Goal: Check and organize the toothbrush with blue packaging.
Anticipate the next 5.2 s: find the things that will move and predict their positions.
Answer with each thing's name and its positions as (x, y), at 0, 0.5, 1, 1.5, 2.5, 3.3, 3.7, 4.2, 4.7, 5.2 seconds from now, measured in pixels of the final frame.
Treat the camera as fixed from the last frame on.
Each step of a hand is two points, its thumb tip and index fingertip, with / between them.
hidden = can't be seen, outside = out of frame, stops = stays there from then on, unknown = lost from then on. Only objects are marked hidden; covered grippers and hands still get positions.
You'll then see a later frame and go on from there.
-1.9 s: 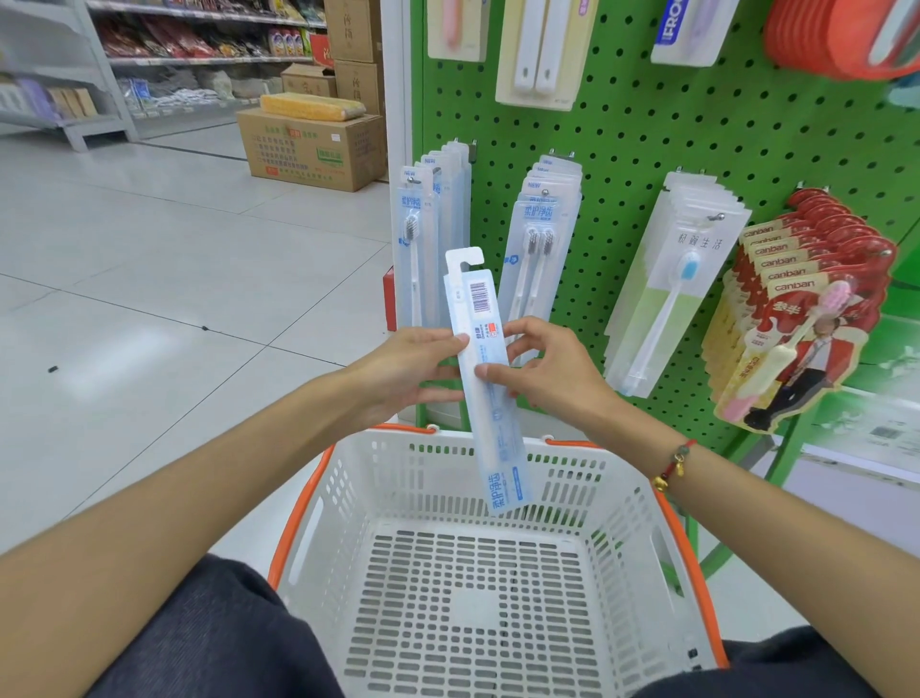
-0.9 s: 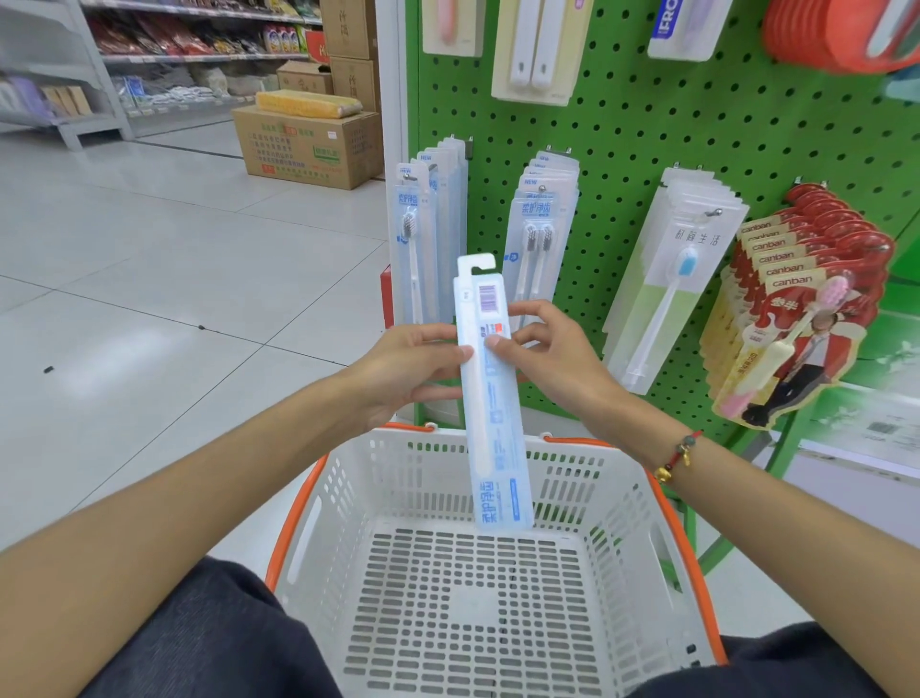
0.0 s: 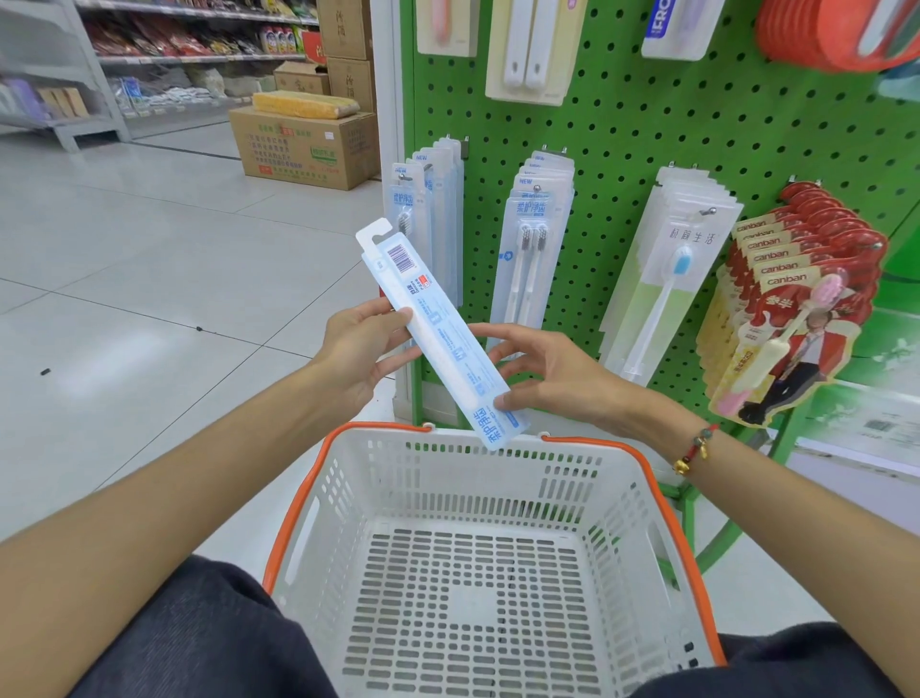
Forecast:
toothbrush in light blue blister pack: (441, 335) (454, 337) (429, 334) (427, 282) (462, 256) (481, 248) (431, 244) hidden hidden hidden
left hand: (410, 313)/(413, 297) (439, 308)/(436, 299) (452, 307)/(431, 295) (467, 251)/(421, 227) (405, 160)/(407, 169) (401, 169)/(406, 180) (400, 170)/(403, 173) (401, 128)/(413, 143) (424, 147)/(436, 154) (424, 149)/(434, 156)
right hand: (496, 404)/(462, 330) (454, 393)/(464, 331) (459, 384)/(439, 342) (459, 186)/(468, 163) (459, 177)/(432, 132) (459, 169)/(425, 135) (431, 171)/(417, 157) (451, 158)/(442, 142) (436, 151)/(440, 163) (462, 159)/(469, 159)

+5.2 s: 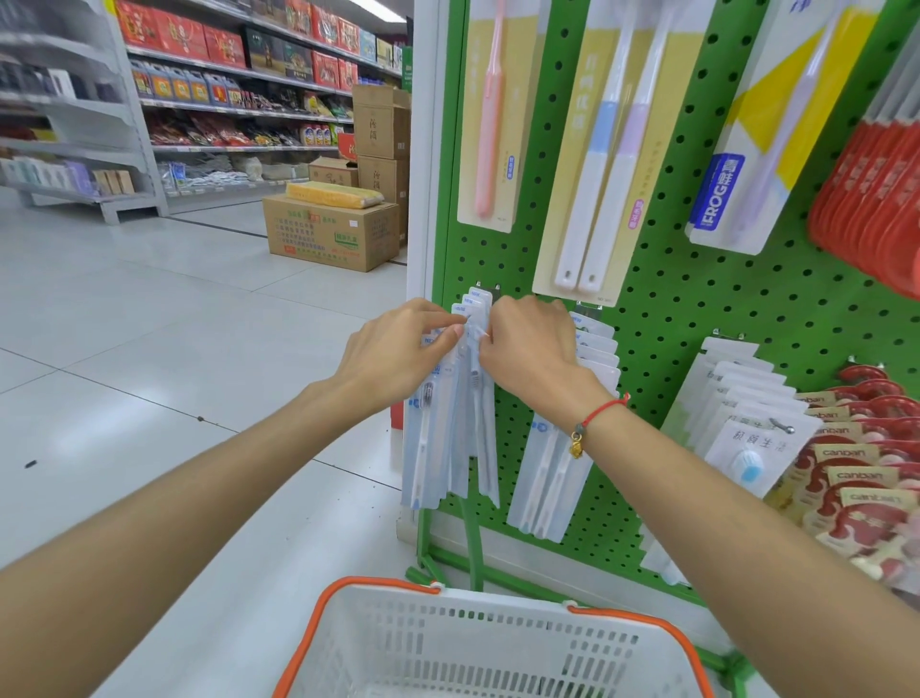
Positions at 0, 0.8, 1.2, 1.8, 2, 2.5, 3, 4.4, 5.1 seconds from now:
toothbrush in light blue blister pack: (484, 412) (508, 516) (508, 612) (514, 651) (517, 631) (510, 572) (472, 541) (526, 586) (529, 659)
left hand: (458, 319)/(467, 317) (467, 444)/(478, 407) (498, 543)/(512, 552) (521, 579)/(534, 573) (517, 580)/(525, 574) (482, 525)/(485, 504) (436, 497)/(437, 476) (497, 545)/(523, 533) (528, 595)/(543, 594)
right hand: (497, 326)/(508, 337) (524, 424)/(536, 431) (543, 493)/(544, 511) (532, 539)/(551, 505) (567, 516)/(549, 513) (520, 589)/(515, 518) (545, 679)/(506, 582) (516, 624)/(496, 517) (567, 536)/(570, 536)

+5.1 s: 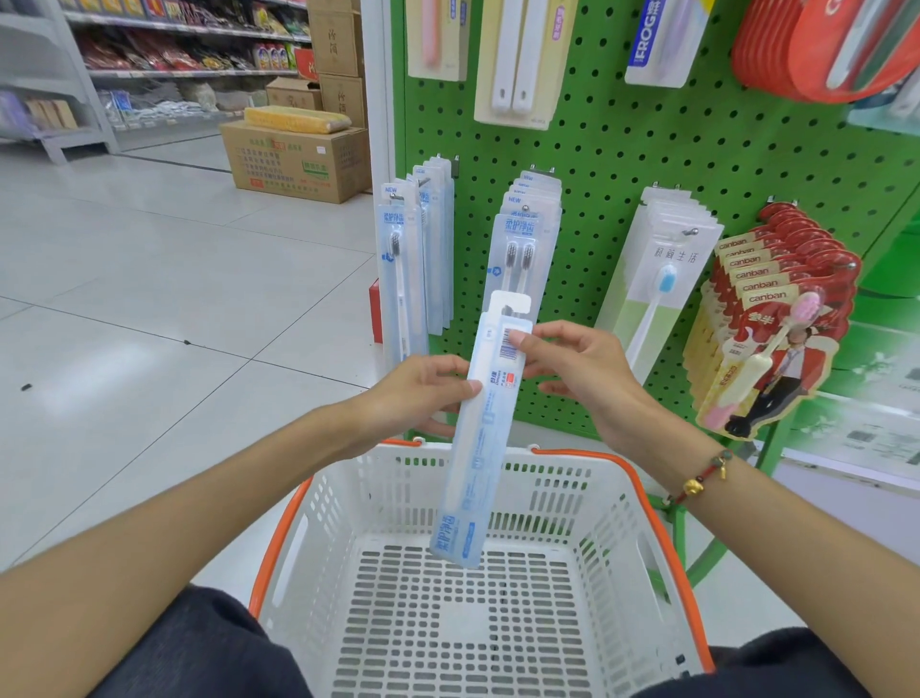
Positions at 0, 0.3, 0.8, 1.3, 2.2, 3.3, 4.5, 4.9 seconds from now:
toothbrush in light blue blister pack: (482, 429) (476, 433) (480, 413) (437, 347) (458, 339) (424, 307) (457, 271) (431, 253)
left hand: (480, 382)/(493, 383) (480, 378)/(492, 382) (468, 361)/(481, 357) (403, 321)/(408, 313) (446, 307)/(444, 308) (466, 275)/(422, 254) (408, 176)/(401, 187) (406, 178)/(401, 187)
right hand: (510, 332)/(515, 340) (514, 333)/(516, 339) (486, 365)/(494, 328) (486, 399)/(464, 341) (460, 415)/(484, 368) (450, 211)/(451, 206) (462, 192)/(438, 156) (439, 185)/(414, 167)

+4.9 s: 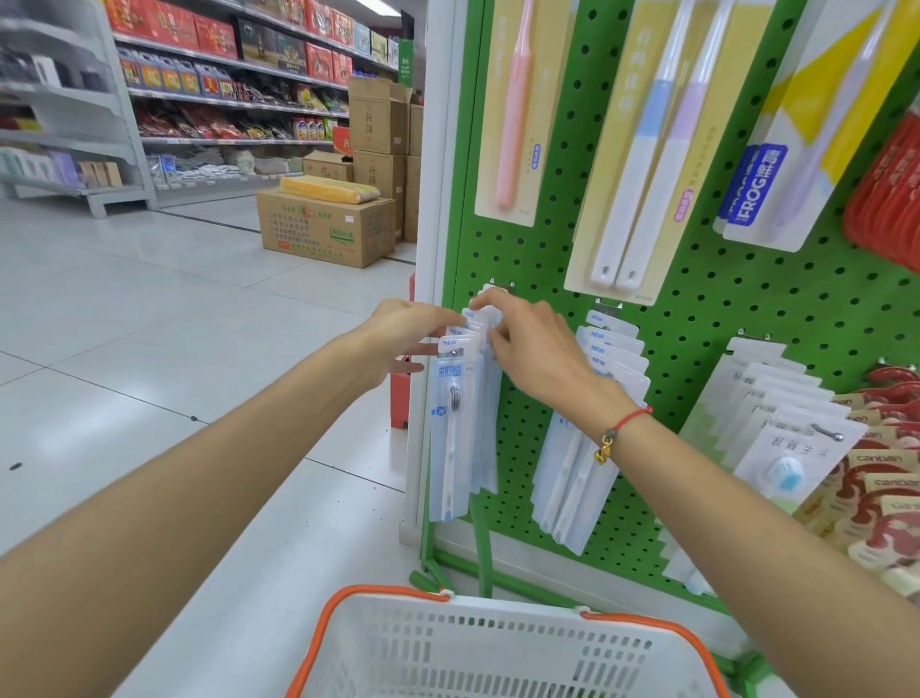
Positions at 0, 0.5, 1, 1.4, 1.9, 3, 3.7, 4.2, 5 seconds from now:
toothbrush in light blue blister pack: hidden hidden (490, 394) (509, 403) (517, 468) (559, 680) (566, 683) (571, 671) (515, 591)
left hand: (464, 320)/(455, 325) (461, 299)/(467, 294) (476, 305)/(473, 300) (473, 307)/(474, 300) (446, 340)/(444, 312) (556, 588)/(568, 588) (551, 595)/(560, 568) (549, 583)/(557, 555) (466, 531)/(465, 505)
right hand: (500, 326)/(471, 303) (497, 303)/(499, 304) (500, 301)/(505, 317) (523, 316)/(534, 334) (538, 399)/(550, 414) (591, 556)/(599, 549) (573, 556)/(575, 508) (570, 582)/(568, 518) outside/(530, 572)

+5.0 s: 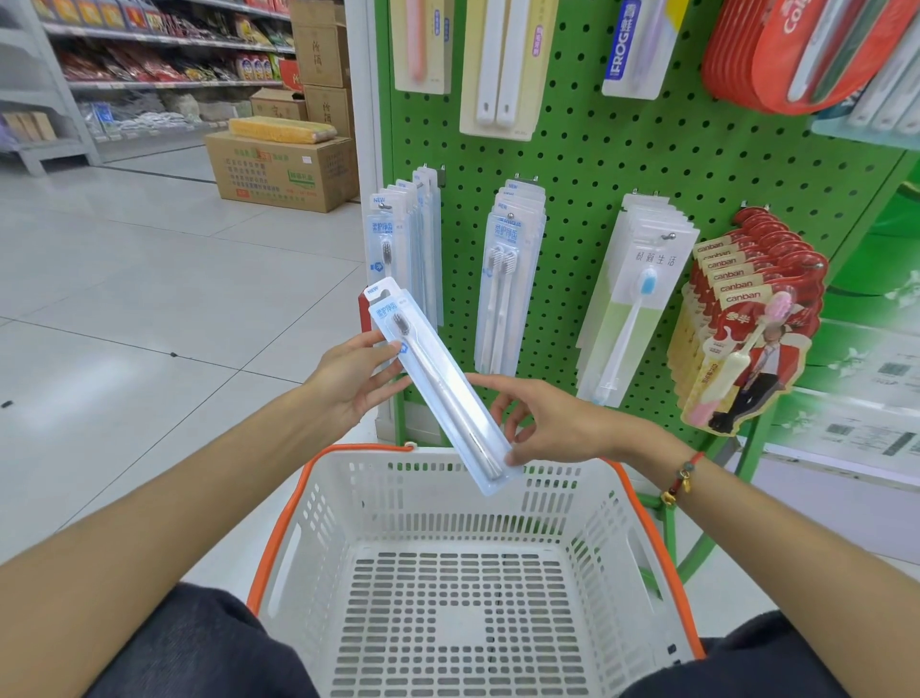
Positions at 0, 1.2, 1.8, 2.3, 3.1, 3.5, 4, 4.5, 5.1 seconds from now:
toothbrush in light blue blister pack: (443, 387) (474, 422) (476, 405) (490, 404) (483, 418) (488, 418) (475, 391) (458, 370) (481, 367)
left hand: (402, 348)/(402, 332) (462, 367)/(468, 356) (494, 411)/(491, 379) (478, 387)/(511, 383) (478, 376)/(495, 377) (484, 382)/(501, 376) (447, 354)/(463, 344) (429, 347)/(437, 334) (453, 350)/(465, 340)
right hand: (506, 457)/(454, 372) (486, 368)/(494, 358) (482, 369)/(497, 333) (474, 342)/(515, 351) (506, 329)/(520, 330) (525, 316)/(521, 335) (479, 381)/(478, 349) (500, 451)/(504, 426) (465, 411)/(486, 328)

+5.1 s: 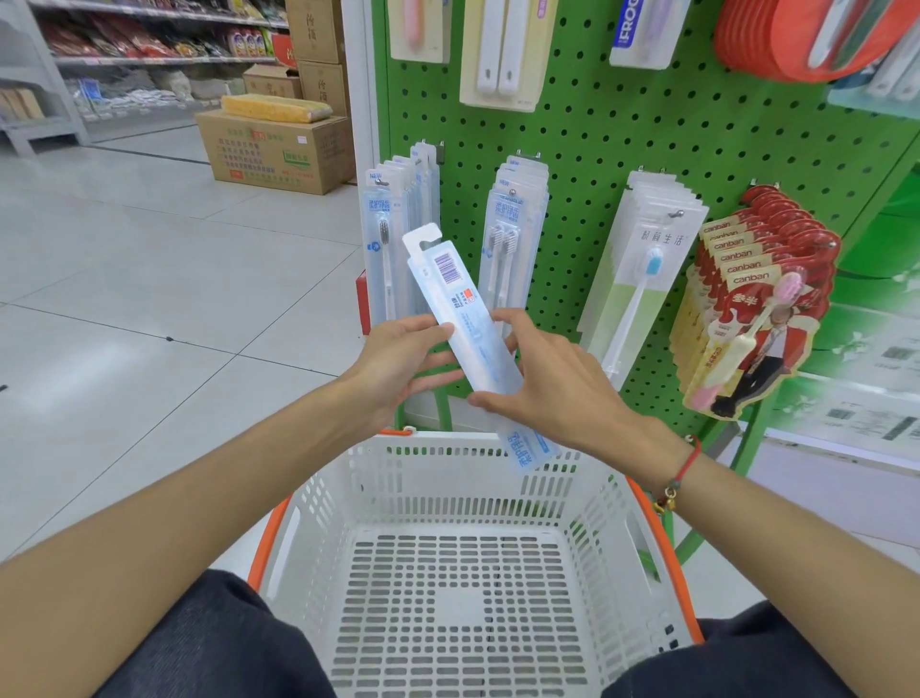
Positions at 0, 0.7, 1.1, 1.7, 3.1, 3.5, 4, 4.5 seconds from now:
toothbrush in light blue blister pack: (482, 350) (475, 370) (429, 309) (423, 255) (438, 236) (450, 229) (445, 229) (432, 230)
left hand: (453, 332)/(464, 322) (492, 341)/(454, 312) (465, 291)/(414, 249) (424, 188)/(388, 171) (404, 159)/(411, 169) stops
right hand: (464, 394)/(486, 310) (476, 417)/(458, 346) (500, 277)/(487, 238) (432, 162)/(438, 140) (427, 148)/(422, 144) (442, 140)/(437, 138) (447, 149)/(438, 142) (435, 154)/(423, 146)

